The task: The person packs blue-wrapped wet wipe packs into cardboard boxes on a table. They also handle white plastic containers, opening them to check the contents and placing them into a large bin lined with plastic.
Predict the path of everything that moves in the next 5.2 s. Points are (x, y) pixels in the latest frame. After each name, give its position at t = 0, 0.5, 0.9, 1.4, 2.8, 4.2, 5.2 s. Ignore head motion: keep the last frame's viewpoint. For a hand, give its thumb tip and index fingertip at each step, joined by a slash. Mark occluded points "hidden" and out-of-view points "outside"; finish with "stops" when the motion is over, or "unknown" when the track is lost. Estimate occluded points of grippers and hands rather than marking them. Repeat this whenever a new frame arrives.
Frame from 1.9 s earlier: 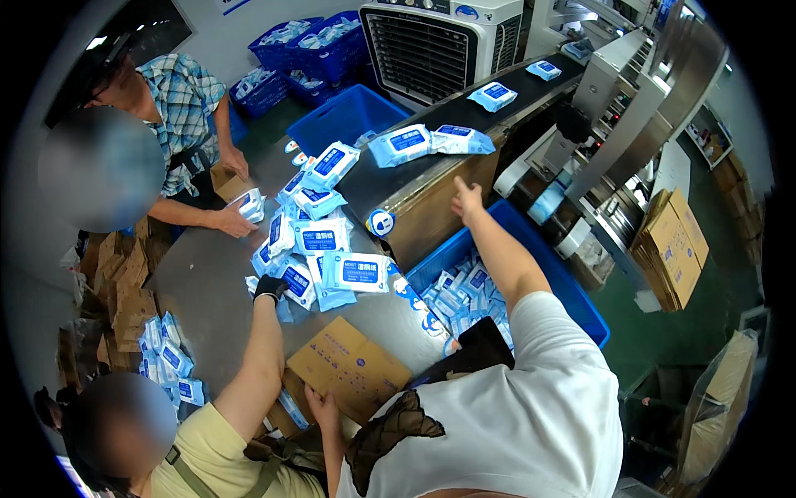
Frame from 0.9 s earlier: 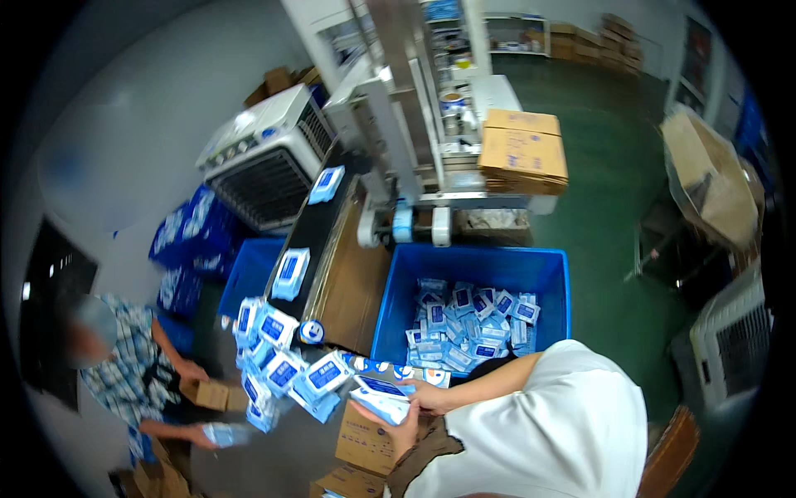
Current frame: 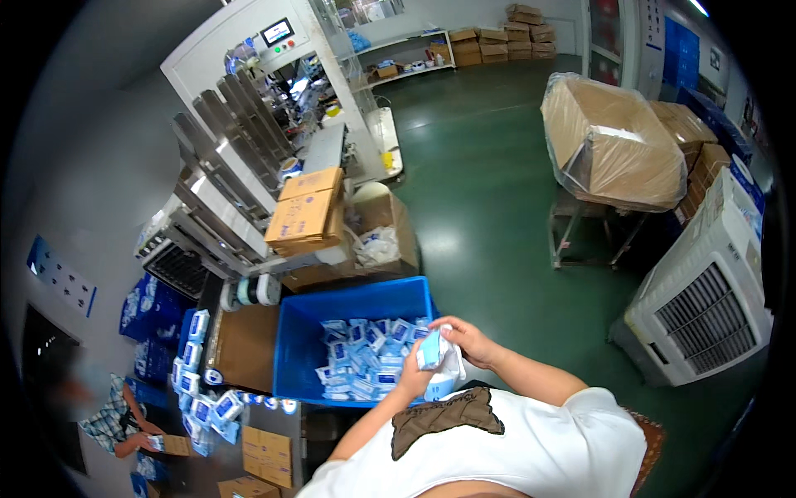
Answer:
blue wet wipe pack: (442, 364) (438, 296) (388, 271) (380, 236) hidden hidden hidden
white plastic lid with blue label: (359, 345) (482, 263) (504, 158) (620, 74) (337, 143) (324, 172) (318, 140)
left hand: (439, 363)/(432, 338) (417, 287)/(419, 278) (377, 265)/(375, 266) (372, 232)/(370, 257) (327, 167)/(338, 154) (313, 186)/(317, 193) (311, 159)/(312, 158)
right hand: (440, 330)/(429, 327) (505, 241)/(495, 234) (515, 152)/(517, 140) (634, 61)/(639, 61) (326, 139)/(321, 153) (329, 46)/(330, 43) (318, 135)/(312, 136)

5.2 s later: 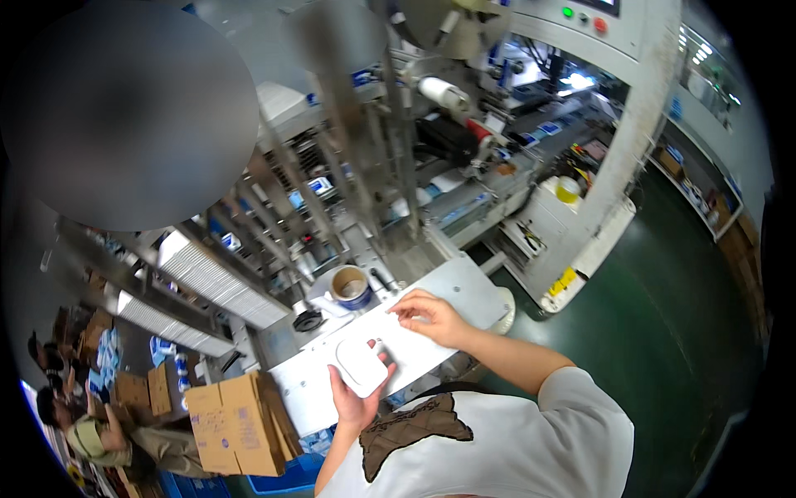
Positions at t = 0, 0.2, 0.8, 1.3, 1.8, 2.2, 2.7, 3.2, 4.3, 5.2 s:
white plastic lid with blue label: (361, 365) (351, 378) (340, 409) (342, 421) (344, 421) (337, 421) (325, 420) (321, 421) (306, 424) (299, 416)
left hand: (326, 366)/(355, 343) (322, 379)/(349, 355) (301, 388)/(344, 363) (307, 401)/(351, 372) (305, 410)/(347, 374) (297, 408)/(329, 367) (286, 417)/(317, 367) (281, 419)/(309, 366) (272, 427)/(299, 412) (269, 421)/(295, 403)
right hand: (402, 327)/(392, 314) (366, 360)/(361, 344) (345, 391)/(322, 363) (342, 373)/(339, 367) (337, 388)/(334, 385) (358, 405)/(353, 401) (363, 384)/(360, 378) (359, 382)/(357, 379) (357, 391)/(353, 386) (345, 401)/(343, 395)

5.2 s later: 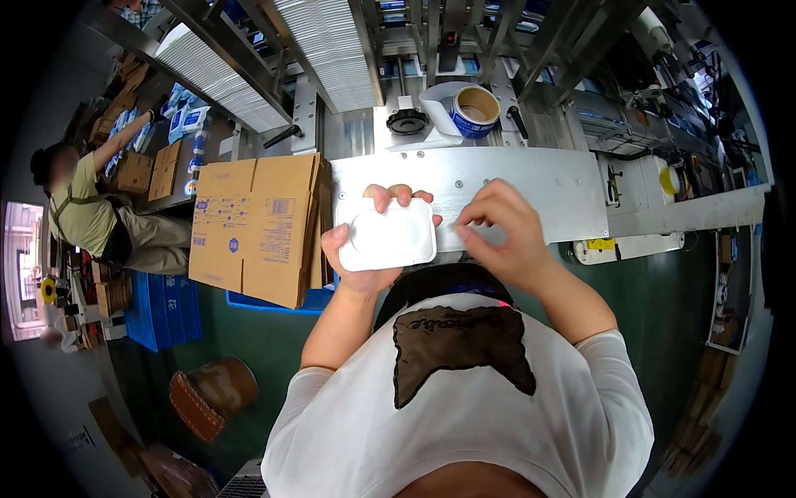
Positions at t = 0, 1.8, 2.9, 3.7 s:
white plastic lid with blue label: (387, 234) (423, 243) (430, 243) (441, 241)
left hand: (338, 229)/(387, 213) (392, 202)/(450, 195) (403, 197)/(464, 194) (412, 192)/(469, 191)
right hand: (454, 237)/(460, 229) (432, 225)/(433, 219) (452, 205)/(457, 198) (459, 200)/(459, 197)

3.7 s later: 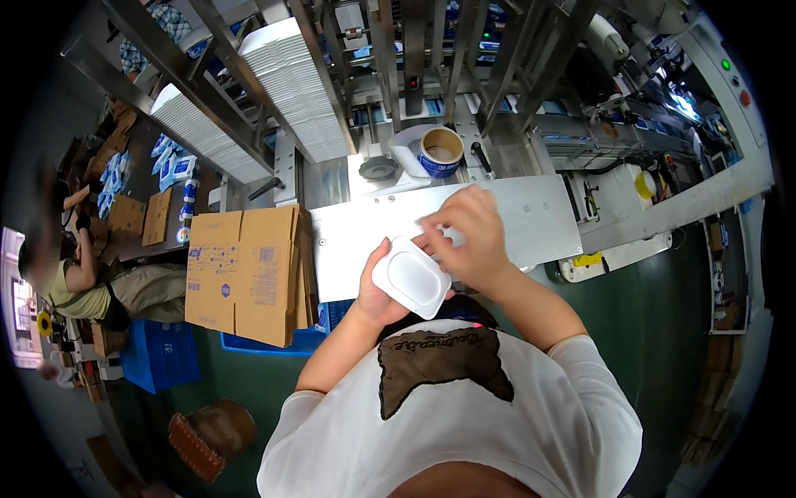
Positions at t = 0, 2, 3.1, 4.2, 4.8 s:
white plastic lid with blue label: (412, 278) (441, 235) hidden hidden hidden
left hand: (381, 235)/(434, 228) (445, 227)/(416, 206) (308, 453)/(300, 453) outside outside
right hand: (421, 239)/(421, 236) (727, 156)/(731, 161) (302, 442)/(302, 443) outside outside

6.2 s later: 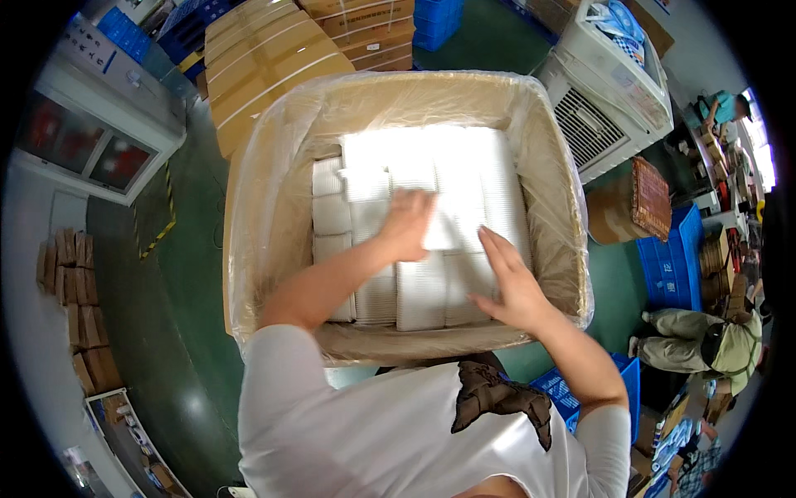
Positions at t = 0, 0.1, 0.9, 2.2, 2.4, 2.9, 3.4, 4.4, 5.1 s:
stack of white plastic lids: hidden hidden (450, 227) (620, 452) outside hidden hidden hidden hidden
stack of white plastic lids: hidden hidden (371, 185) hidden hidden (669, 366) (662, 392) outside outside
left hand: (424, 250)/(433, 195) (433, 254)/(445, 205) (363, 208)/(358, 162) (563, 189)/(551, 177) (626, 237)/(619, 233) (678, 376)/(674, 370) (671, 397)/(669, 391) outside outside
right hand: (482, 297)/(491, 238) (467, 285)/(471, 221) (462, 260)/(450, 201) (616, 455)/(622, 460) outside unknown

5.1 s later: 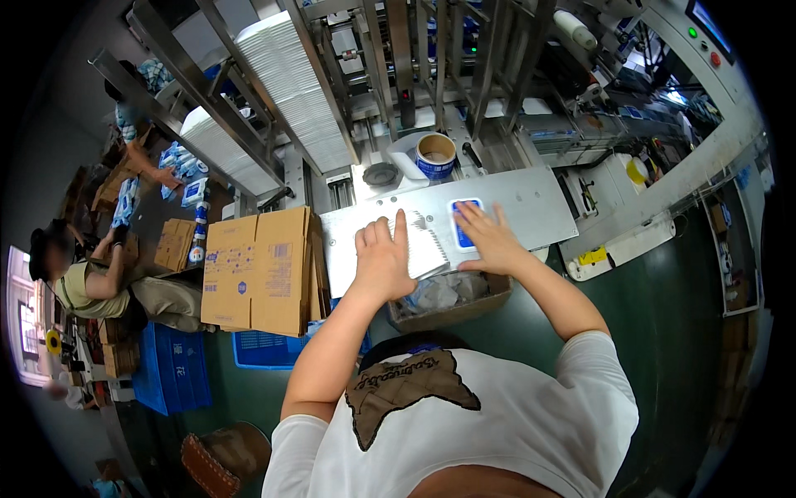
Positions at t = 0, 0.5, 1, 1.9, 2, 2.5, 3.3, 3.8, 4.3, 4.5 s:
white plastic lid with blue label: (468, 224) (499, 208) (499, 208) (499, 208) (499, 208) hidden hidden hidden hidden hidden
stack of white plastic lids: (417, 247) (438, 218) (420, 223) (321, 280) (198, 271) (80, 57) (139, 143) hidden hidden hidden
left hand: (407, 276)/(398, 212) (425, 250)/(422, 182) (424, 261)/(365, 200) (370, 283)/(296, 240) (319, 299)/(204, 266) (241, 379)/(207, 373) (267, 408)/(240, 399) outside outside outside
right hand: (464, 266)/(461, 208) (447, 252)/(439, 183) (449, 254)/(431, 184) (379, 282)/(309, 231) (291, 249)/(208, 173) unknown

